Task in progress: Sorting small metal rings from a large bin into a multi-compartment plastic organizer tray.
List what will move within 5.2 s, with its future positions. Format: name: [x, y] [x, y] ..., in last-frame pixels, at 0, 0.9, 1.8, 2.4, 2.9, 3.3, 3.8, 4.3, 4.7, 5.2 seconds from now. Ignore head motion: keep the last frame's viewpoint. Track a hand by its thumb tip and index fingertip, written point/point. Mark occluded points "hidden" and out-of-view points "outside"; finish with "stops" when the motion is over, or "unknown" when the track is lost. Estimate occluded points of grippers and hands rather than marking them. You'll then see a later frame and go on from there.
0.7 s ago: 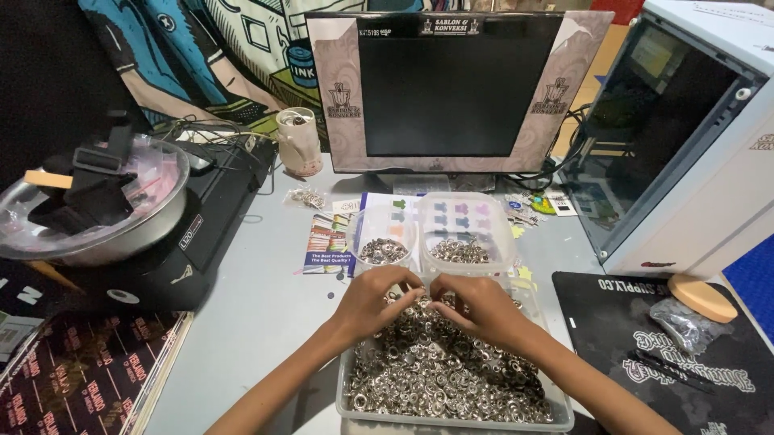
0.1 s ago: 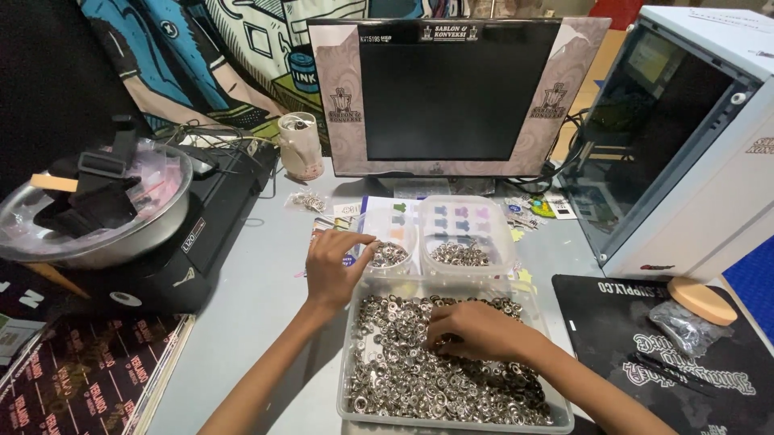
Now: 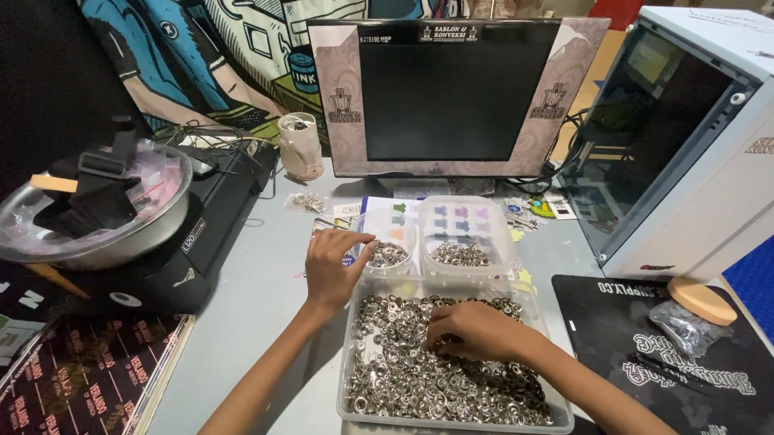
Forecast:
small silver metal ring: hidden [428, 304] [380, 248] hidden hidden hidden hidden hidden hidden hidden
left hand: [375, 246]/[373, 239] [421, 311]/[425, 301] [376, 255]/[375, 250] [404, 286]/[410, 277] [412, 356]/[420, 320] [420, 344]/[422, 324] [414, 320]/[417, 306] [423, 319]/[421, 313] stops
right hand: [441, 355]/[430, 349] [441, 320]/[428, 311] [426, 336]/[414, 307] [444, 405]/[404, 393] [502, 331]/[488, 329] [478, 327]/[436, 302] [435, 307]/[430, 302] [431, 314]/[424, 311] [432, 302]/[430, 299] [436, 310]/[433, 307]

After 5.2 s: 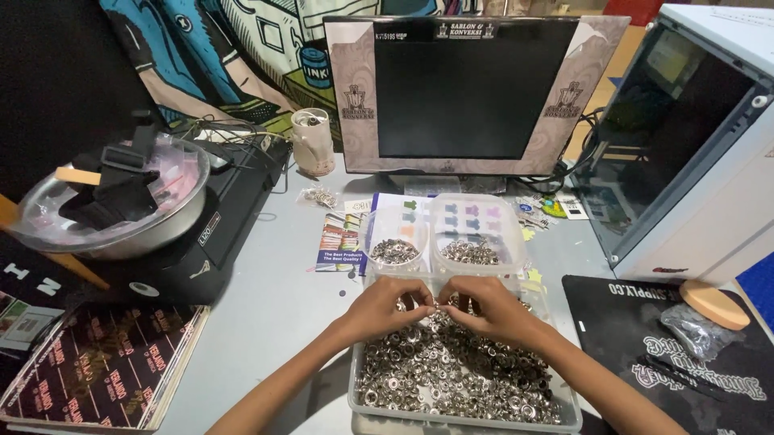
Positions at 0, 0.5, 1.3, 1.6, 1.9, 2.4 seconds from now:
left hand: [429, 313]/[428, 311] [418, 341]/[420, 328] [416, 342]/[418, 336] [413, 337]/[422, 324] [415, 338]/[424, 322] [421, 337]/[424, 320]
right hand: [447, 307]/[443, 304] [476, 264]/[468, 248] [440, 347]/[455, 349] [448, 309]/[440, 303] [466, 317]/[453, 315] [467, 324]/[451, 321]

